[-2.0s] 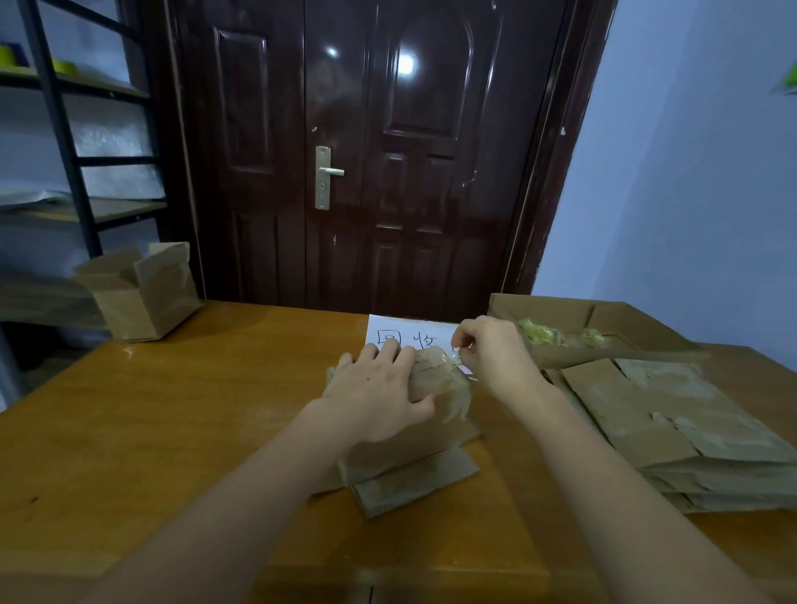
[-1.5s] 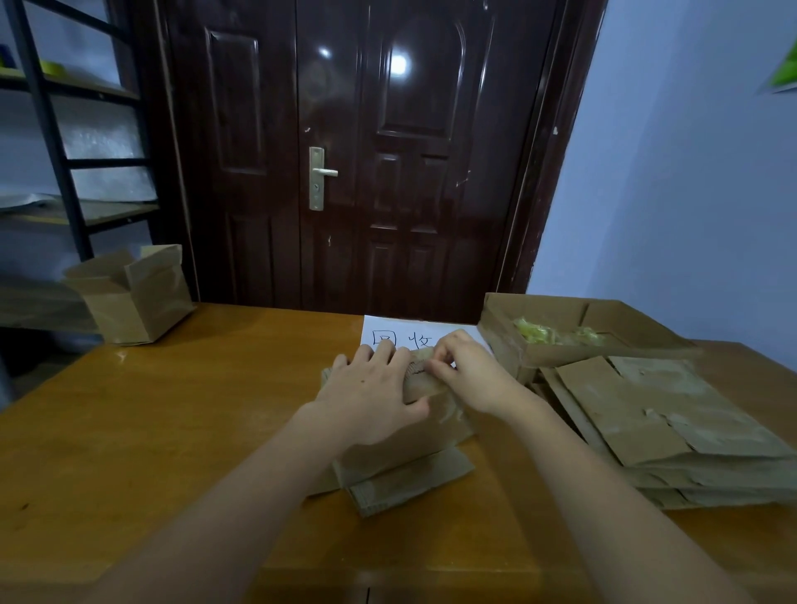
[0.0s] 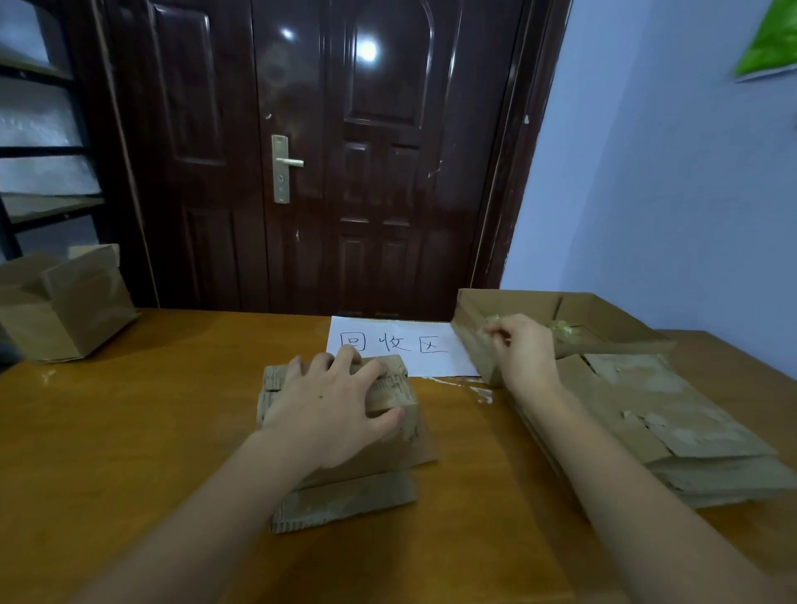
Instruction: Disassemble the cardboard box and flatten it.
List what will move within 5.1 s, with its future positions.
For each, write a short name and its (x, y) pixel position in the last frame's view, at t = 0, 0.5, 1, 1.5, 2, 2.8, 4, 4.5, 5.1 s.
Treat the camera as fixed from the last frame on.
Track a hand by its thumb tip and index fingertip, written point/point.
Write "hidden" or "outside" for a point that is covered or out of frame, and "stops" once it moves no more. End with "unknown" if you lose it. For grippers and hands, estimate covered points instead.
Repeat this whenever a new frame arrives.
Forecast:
worn brown cardboard box: (345, 438) (346, 434) (348, 436) (338, 437) (332, 439) (332, 428) (320, 427) (330, 418) (339, 416)
left hand: (406, 403)/(383, 366) (405, 402)/(386, 361) (408, 400)/(377, 361) (331, 431)/(329, 360) (312, 443)/(312, 394) (330, 429)/(300, 340) (266, 418)/(255, 357) (315, 377)/(296, 335) (312, 379)/(293, 339)
right hand: (499, 337)/(484, 328) (514, 344)/(509, 343) (453, 332)/(447, 310) (362, 404)/(361, 355) (362, 425)/(355, 399) (358, 418)/(357, 379) (323, 447)/(338, 351) (323, 440)/(330, 366) (386, 405)/(400, 352)

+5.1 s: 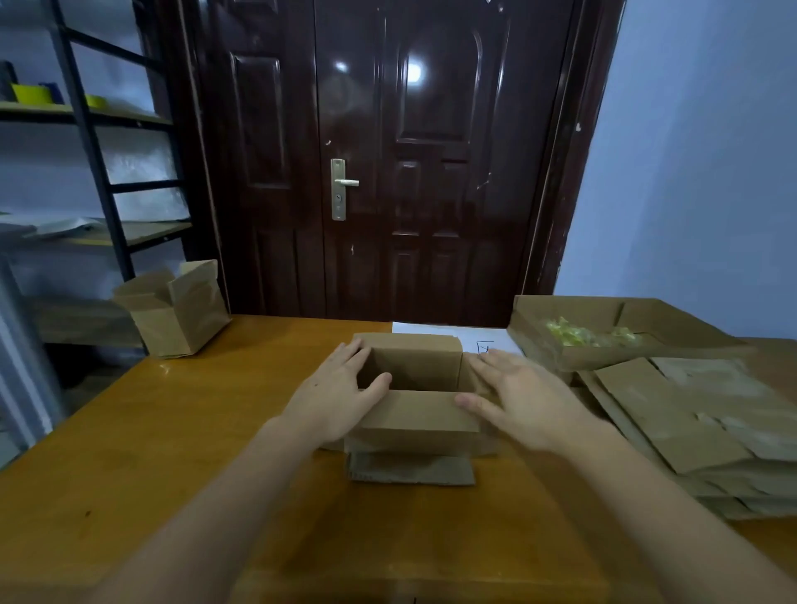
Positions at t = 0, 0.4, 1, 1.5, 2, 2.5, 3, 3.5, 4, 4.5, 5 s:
worn brown cardboard box: (413, 407) (409, 405) (407, 422) (436, 431) (486, 454) (504, 423) (467, 460) (467, 483) (435, 461) (417, 442) (541, 375)
left hand: (390, 372)/(368, 339) (390, 372)/(364, 327) (413, 388)/(397, 356) (450, 364)/(432, 334) (481, 353)/(501, 365) (459, 364)/(428, 334) (450, 415)/(409, 368) (442, 477)/(405, 415) (440, 482)/(397, 411) (398, 454)/(355, 402) (528, 419)/(451, 330)
right hand: (458, 396)/(466, 351) (463, 389)/(474, 358) (463, 353)/(476, 340) (475, 329)/(489, 316) (513, 354)/(503, 327) (541, 345)/(528, 310) (487, 447)/(499, 375) (479, 468)/(470, 399) (462, 454)/(475, 410) (453, 450)/(475, 412) (574, 376)/(603, 336)

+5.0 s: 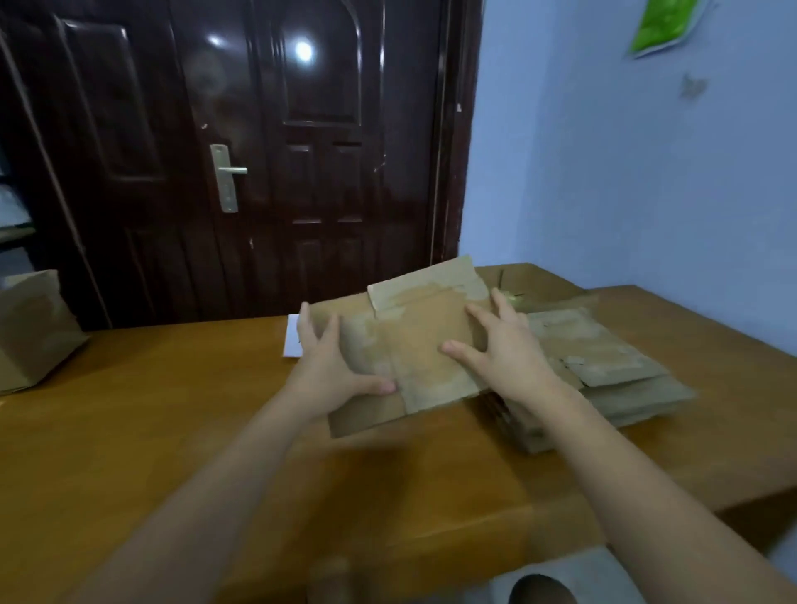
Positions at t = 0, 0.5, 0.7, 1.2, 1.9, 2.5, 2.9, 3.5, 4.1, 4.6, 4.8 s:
worn brown cardboard box: (405, 345) (571, 360) (566, 364) (563, 366) (546, 351) stops
small brown cardboard box: (31, 330) (31, 330) (31, 330) (31, 330) (31, 330) (31, 330) (18, 329) (182, 338) (297, 356) (323, 357) (326, 358)
left hand: (401, 388)/(332, 313) (565, 392)/(512, 337) (565, 381)/(504, 343) (571, 385)/(531, 344) (304, 344)/(290, 310) outside outside (153, 370)/(126, 318) (280, 398)/(268, 341) (326, 413)/(319, 353) (320, 402)/(321, 350)
right hand: (442, 341)/(469, 301) (599, 362)/(608, 337) (598, 361)/(601, 347) (575, 357)/(601, 349) (347, 330)/(346, 293) (17, 354)/(42, 304) (3, 349)/(29, 294) (150, 338)/(193, 291) (283, 363)/(299, 321) (315, 356)/(362, 300) (324, 354)/(365, 305)

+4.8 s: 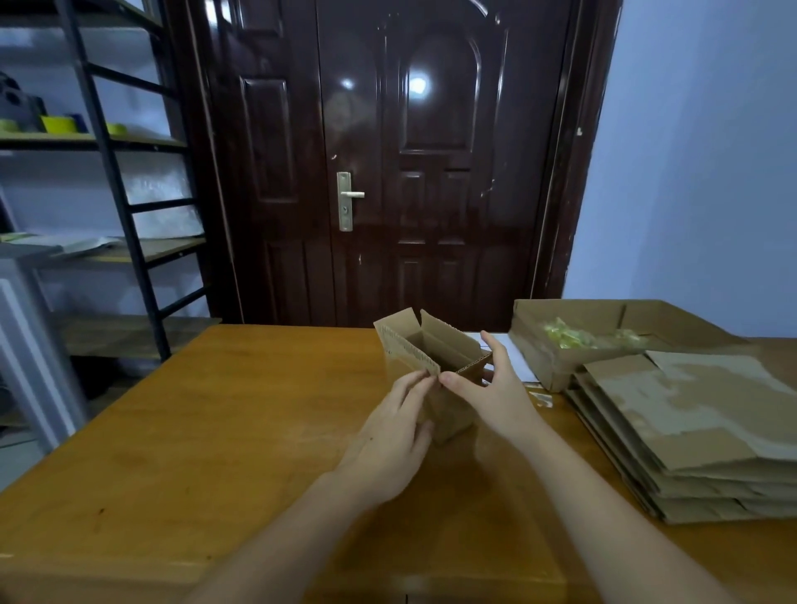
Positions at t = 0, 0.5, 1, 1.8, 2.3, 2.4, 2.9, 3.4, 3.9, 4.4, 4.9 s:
small brown cardboard box: (433, 376) (419, 390) (418, 393) (419, 401) (401, 389) (397, 387) (389, 382) (386, 361) (387, 385) (388, 392) (380, 403)
left hand: (428, 419)/(435, 368) (394, 346)/(392, 323) (408, 405)/(385, 341) (412, 402)/(391, 350) (364, 380)/(379, 353) (362, 381)/(393, 363) (378, 408)/(384, 387) (389, 409)/(385, 380) (371, 335)/(364, 345) (388, 380)/(386, 325) (370, 429)/(361, 351)
right hand: (439, 373)/(477, 330) (474, 380)/(461, 329) (426, 387)/(433, 321) (428, 398)/(446, 351) (415, 407)/(430, 362) (409, 410)/(427, 366) (405, 391)/(426, 338) (422, 362)/(435, 366) (420, 380)/(419, 376) (411, 377)/(419, 357) (387, 402)/(398, 349)

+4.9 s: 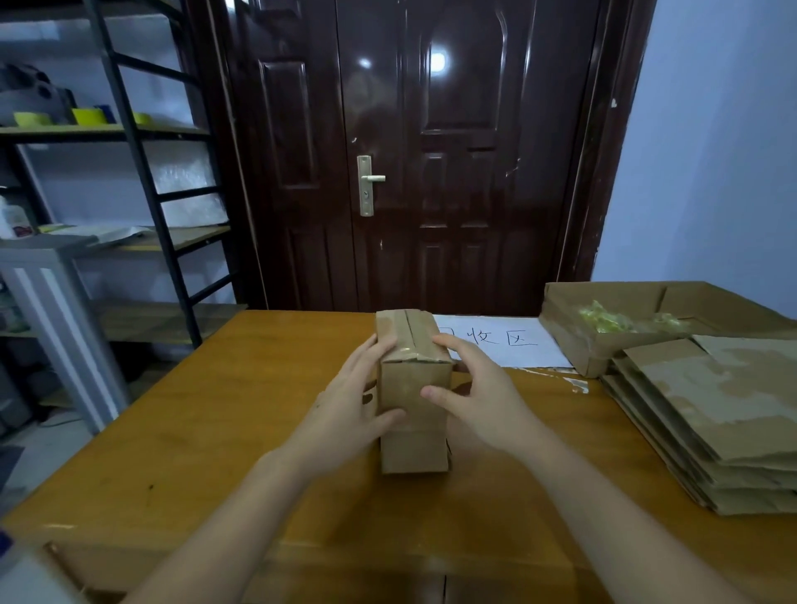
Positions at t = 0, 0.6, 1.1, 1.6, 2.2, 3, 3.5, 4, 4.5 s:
small brown cardboard box: (412, 389) (394, 401) (394, 400) (395, 401) (393, 401) stops
strip of clear packing tape: (411, 338) (392, 362) (391, 363) (391, 354) (390, 354) (390, 359) (391, 357) (386, 354) (383, 356)
left hand: (406, 414)/(396, 337) (383, 412)/(381, 362) (391, 409)/(382, 361) (409, 416)/(407, 373) (404, 402)/(403, 377) (396, 417)/(387, 351) (395, 412)/(384, 350) (394, 411)/(378, 345) (397, 416)/(376, 344)
right hand: (423, 388)/(432, 335) (405, 405)/(412, 358) (403, 407)/(409, 359) (413, 423)/(411, 357) (410, 413)/(398, 371) (398, 382)/(404, 384) (396, 383)/(400, 382) (382, 387)/(398, 389) (386, 369)/(387, 373)

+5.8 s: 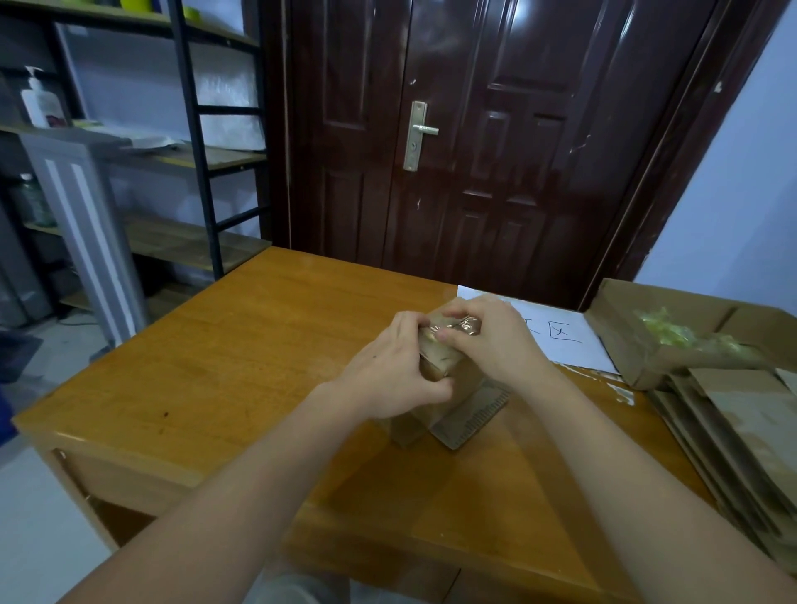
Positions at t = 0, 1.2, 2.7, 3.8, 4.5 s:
small brown cardboard box: (446, 374) (447, 376) (452, 376) (461, 379) (518, 399)
strip of clear packing tape: (458, 326) (464, 329) (484, 315) (506, 325) (581, 352)
left hand: (456, 380)/(433, 317) (462, 361)/(434, 328) (467, 367)/(437, 332) (473, 375)/(449, 335) (523, 396)/(504, 352)
right hand: (438, 331)/(437, 317) (444, 336)/(436, 338) (465, 322)/(476, 304) (493, 324)/(479, 323) (582, 353)/(578, 356)

